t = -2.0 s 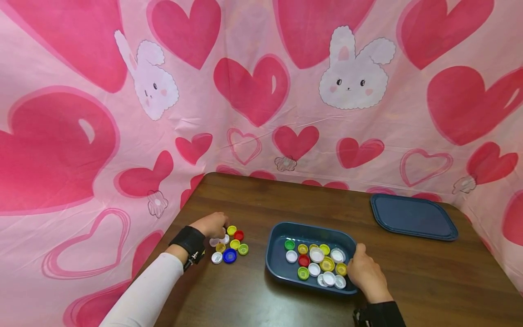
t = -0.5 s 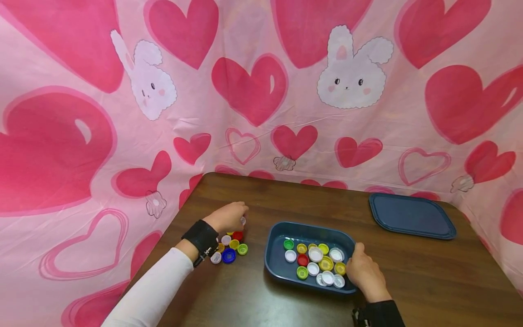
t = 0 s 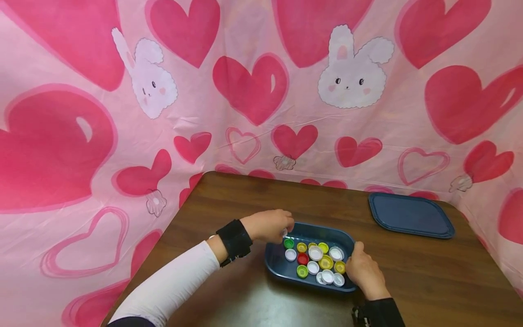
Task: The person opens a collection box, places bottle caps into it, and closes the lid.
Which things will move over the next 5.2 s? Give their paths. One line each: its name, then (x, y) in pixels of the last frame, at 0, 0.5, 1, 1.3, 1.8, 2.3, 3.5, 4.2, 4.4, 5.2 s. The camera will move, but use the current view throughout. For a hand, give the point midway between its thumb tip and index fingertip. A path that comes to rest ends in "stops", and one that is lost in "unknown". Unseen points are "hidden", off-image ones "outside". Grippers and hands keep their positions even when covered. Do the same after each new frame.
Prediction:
white bottle cap: (284, 233) hidden hidden hidden (290, 269) stops
yellow bottle cap: (232, 229) (232, 229) (232, 229) (232, 229) (232, 229) (232, 229) (232, 229) (233, 228) (234, 226) (275, 229)
left hand: (283, 240) (294, 266) (297, 274) (296, 275) (291, 261) (253, 226) (230, 236) (230, 236) (232, 232) (274, 238)

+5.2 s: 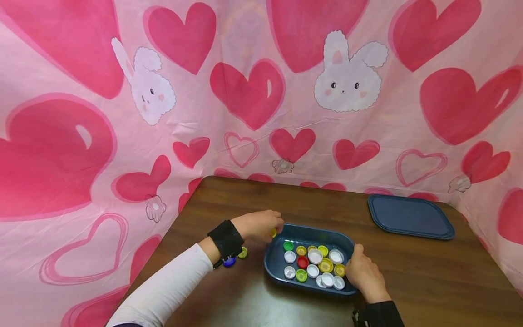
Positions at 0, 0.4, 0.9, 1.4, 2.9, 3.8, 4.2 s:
yellow bottle cap: (274, 233) (282, 249) hidden hidden (277, 267) stops
left hand: (272, 241) (280, 257) (280, 265) (280, 270) (252, 236) (240, 243) (240, 244)

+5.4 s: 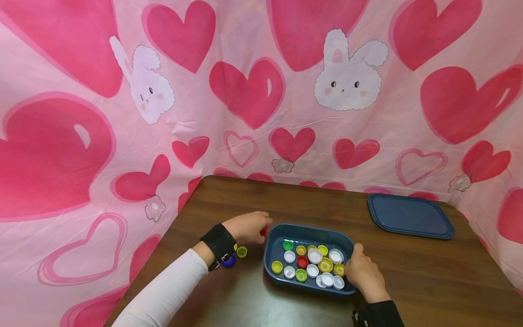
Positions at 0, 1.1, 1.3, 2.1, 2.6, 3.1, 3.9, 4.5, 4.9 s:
red bottle cap: (263, 232) hidden hidden (278, 253) stops
white bottle cap: (213, 244) (213, 244) (213, 244) (213, 244) hidden hidden (213, 244) (219, 236) (245, 228)
left hand: (264, 240) (281, 261) (281, 262) (278, 244) (244, 235) (221, 244) (213, 250) (217, 242) (244, 233)

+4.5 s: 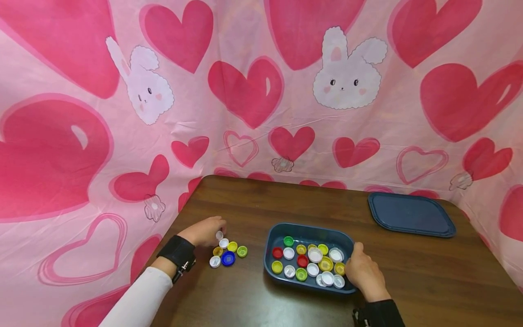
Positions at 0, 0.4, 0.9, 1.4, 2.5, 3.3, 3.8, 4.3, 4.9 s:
white bottle cap: (219, 235) (244, 228) (282, 233) (299, 249) (299, 255) stops
left hand: (217, 242) (243, 233) (282, 241) (298, 257) (299, 260) (257, 232) (229, 239) (224, 245) (226, 248)

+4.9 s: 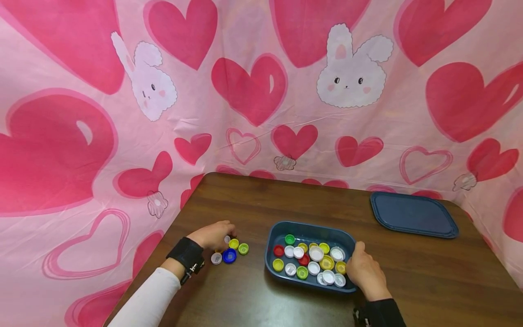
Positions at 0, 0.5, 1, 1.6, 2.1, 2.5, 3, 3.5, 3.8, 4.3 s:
white bottle cap: (226, 239) (227, 239) (229, 232) (271, 232) (299, 256) hidden hidden hidden (299, 264) (299, 264)
left hand: (227, 246) (227, 247) (229, 239) (271, 240) (296, 264) (301, 276) (299, 274) (301, 273) (292, 257) (267, 240)

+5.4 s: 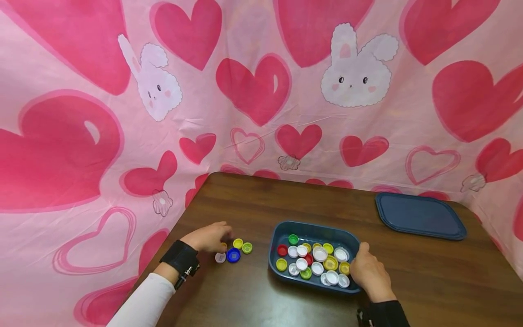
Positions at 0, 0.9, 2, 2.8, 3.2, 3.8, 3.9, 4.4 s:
golden yellow bottle cap: (223, 246) (225, 245) hidden hidden hidden (288, 249) stops
left hand: (225, 248) (224, 251) (278, 240) (294, 258) (293, 258) (274, 236) (267, 235) (241, 240)

